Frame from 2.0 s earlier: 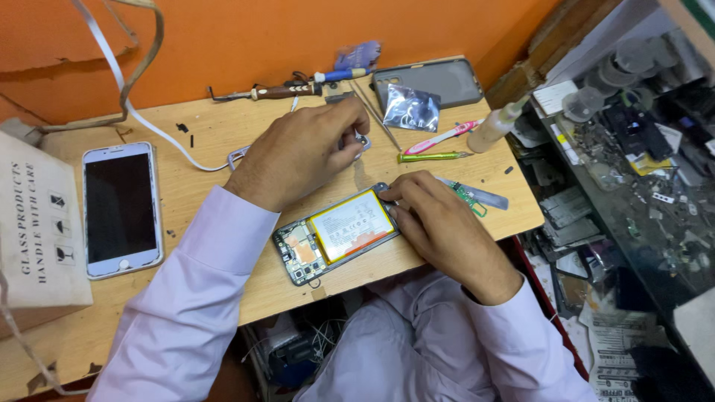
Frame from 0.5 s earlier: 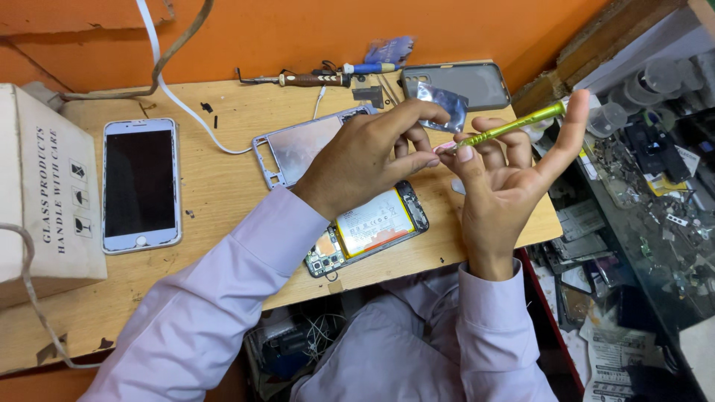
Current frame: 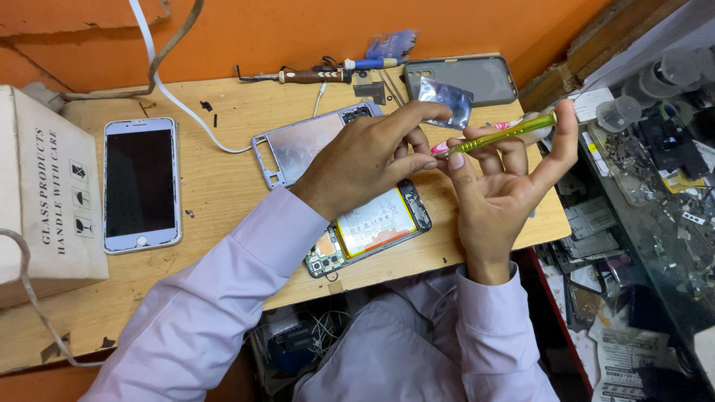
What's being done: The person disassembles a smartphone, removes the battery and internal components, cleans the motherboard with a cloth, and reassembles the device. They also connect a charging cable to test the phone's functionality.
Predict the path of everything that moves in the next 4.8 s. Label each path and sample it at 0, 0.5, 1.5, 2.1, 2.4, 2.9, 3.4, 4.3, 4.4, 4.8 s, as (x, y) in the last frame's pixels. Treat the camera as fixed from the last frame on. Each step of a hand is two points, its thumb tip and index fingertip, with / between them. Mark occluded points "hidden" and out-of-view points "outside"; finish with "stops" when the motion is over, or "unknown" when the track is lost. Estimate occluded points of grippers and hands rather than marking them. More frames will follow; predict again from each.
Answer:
yellow-green precision screwdriver: (498, 135) (492, 151) (436, 178) (452, 170) (453, 170) (480, 162) (483, 164) (508, 169) stops
left hand: (434, 164)/(445, 115) (411, 165)/(412, 144) (411, 190)/(398, 183) (405, 188)/(397, 184) (406, 191)/(397, 185) (413, 202)/(409, 187) (414, 196)/(408, 189) (425, 185)/(423, 178) (422, 185)/(420, 179) (431, 190)/(425, 180)
right hand: (454, 156)/(568, 116) (450, 169)/(549, 127) (427, 197)/(457, 155) (430, 186)/(476, 147) (432, 183)/(481, 145) (460, 168)/(524, 138) (462, 167)/(533, 138) (489, 170)/(573, 156) (491, 170)/(576, 158) (489, 173)/(577, 161)

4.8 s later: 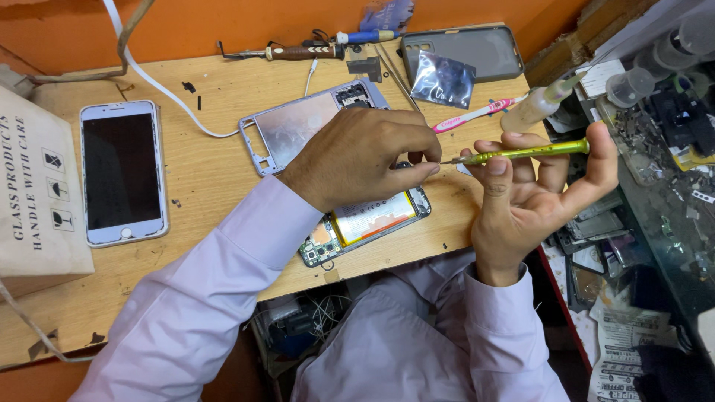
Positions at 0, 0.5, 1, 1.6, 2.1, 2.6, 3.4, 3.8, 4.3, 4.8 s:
yellow-green precision screwdriver: (521, 152) (516, 152) (510, 154) (457, 153) (456, 155) (453, 156) (444, 156) (432, 160) (426, 161) (416, 161)
left hand: (433, 174)/(427, 162) (433, 175)/(426, 164) (413, 152)/(415, 133) (408, 173)/(391, 163) (409, 174)/(391, 162) (409, 172)/(393, 161) (416, 176)/(393, 160) (407, 175)/(386, 163) (384, 141)/(373, 143) (388, 218)/(380, 216)
right hand: (496, 154)/(592, 141) (494, 153)/(586, 138) (487, 156)/(576, 138) (436, 167)/(489, 123) (434, 167)/(488, 125) (428, 171)/(477, 132) (415, 161)/(459, 127) (430, 159)/(435, 128) (423, 166)/(418, 129) (417, 170)/(407, 133)

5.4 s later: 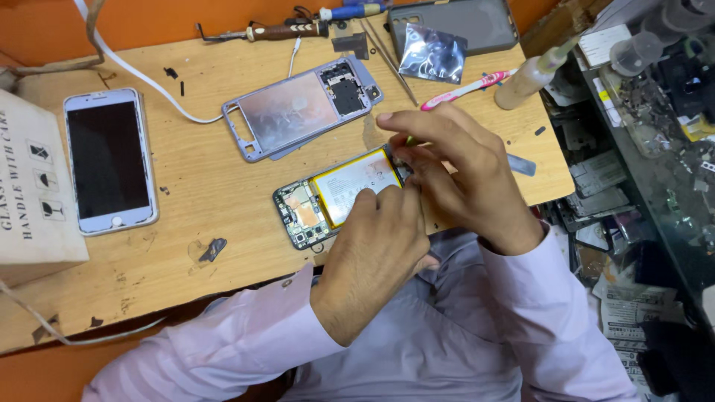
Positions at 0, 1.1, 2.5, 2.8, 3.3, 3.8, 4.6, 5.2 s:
opened black smartphone with exposed battery: (344, 194) (345, 203) (340, 204) (338, 205) (342, 200) (346, 202) (339, 209) (342, 213)
yellow-green precision screwdriver: (411, 142) (419, 138) (408, 138) (409, 137) (416, 120) (395, 90) (410, 102) (410, 102)
left hand: (422, 263)/(387, 217) (412, 227)/(413, 190) (418, 219)/(411, 192) (415, 220)/(408, 194) (416, 220)/(409, 196) (363, 253)/(341, 222) (321, 260)/(308, 218) (335, 284)/(298, 211)
right hand: (406, 147)/(386, 113) (400, 144)/(412, 104) (397, 151)/(420, 99) (394, 153)/(425, 100) (402, 142)/(463, 64) (405, 95)/(407, 73) (371, 191)/(368, 173) (358, 248)/(361, 185)

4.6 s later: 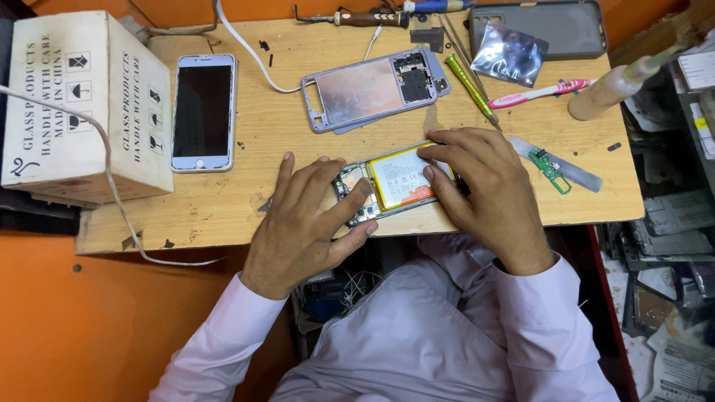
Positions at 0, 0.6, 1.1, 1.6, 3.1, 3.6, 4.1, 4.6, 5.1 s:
opened black smartphone with exposed battery: (397, 182) (399, 185) (415, 223) (457, 244) (522, 87) (530, 88) (534, 84) (548, 86) (559, 84)
white charging cable: (252, 54) (252, 54) (252, 54) (252, 54) (230, 0) outside outside (280, 28) (284, 41)
left hand: (370, 229)/(366, 187) (379, 254)/(359, 178) (361, 232)/(379, 210) (419, 259)/(429, 240) (379, 38)/(368, 33) outside (490, 74)/(480, 62) (493, 142)/(486, 120) (487, 140)/(481, 121)
right hand: (429, 171)/(429, 153) (408, 223)/(421, 163) (443, 228)/(421, 197) (464, 226)/(462, 206) (472, 135)/(500, 86) (500, 129)/(512, 85) (538, 124)/(515, 103) (543, 119)/(527, 104) (536, 116)/(529, 99)

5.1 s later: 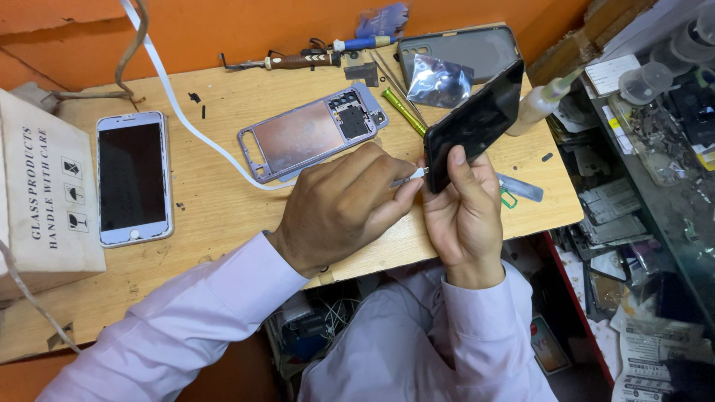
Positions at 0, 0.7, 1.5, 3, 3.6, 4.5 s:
opened black smartphone with exposed battery: (475, 123) (477, 121) (467, 111) (468, 111) (458, 113) (451, 122)
white charging cable: (190, 128) (183, 135) (187, 141) (187, 131) (189, 109) (210, 81)
left hand: (416, 186)/(406, 172) (408, 181)/(393, 169) (396, 172)/(387, 164) (390, 166)/(382, 168) (383, 151)/(372, 153) (420, 174)/(399, 139)
right hand: (461, 152)/(453, 135) (452, 150)/(454, 131) (434, 140)/(445, 119) (426, 144)/(451, 115) (414, 159)/(441, 113) (406, 171)/(426, 127)

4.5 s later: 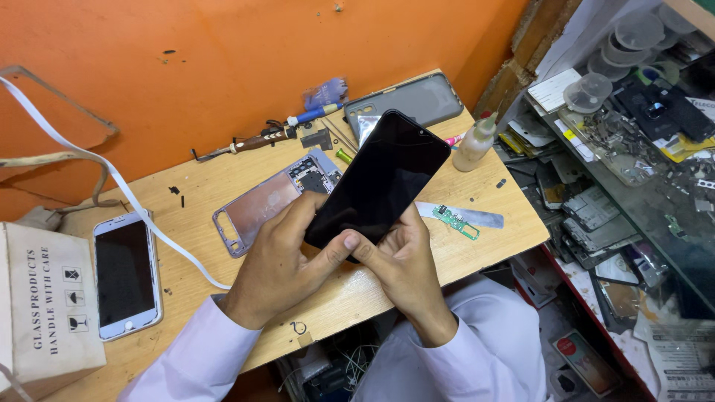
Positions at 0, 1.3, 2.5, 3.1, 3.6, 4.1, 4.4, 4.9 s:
white charging cable: (143, 216) (140, 211) (144, 198) (142, 204) (142, 200) (147, 207) (152, 207) (142, 217)
left hand: (358, 238)/(338, 208) (355, 237)/(338, 202) (322, 233)/(336, 201) (322, 232)/(337, 201) (310, 228)/(328, 189) (325, 239)/(332, 183) (330, 271)/(340, 200) (340, 275)/(341, 215)
right hand: (349, 235)/(364, 190) (352, 237)/(369, 188) (382, 229)/(376, 182) (415, 214)/(376, 182) (432, 209)/(366, 189) (385, 220)/(366, 180) (391, 219)/(380, 175) (384, 227)/(383, 177)

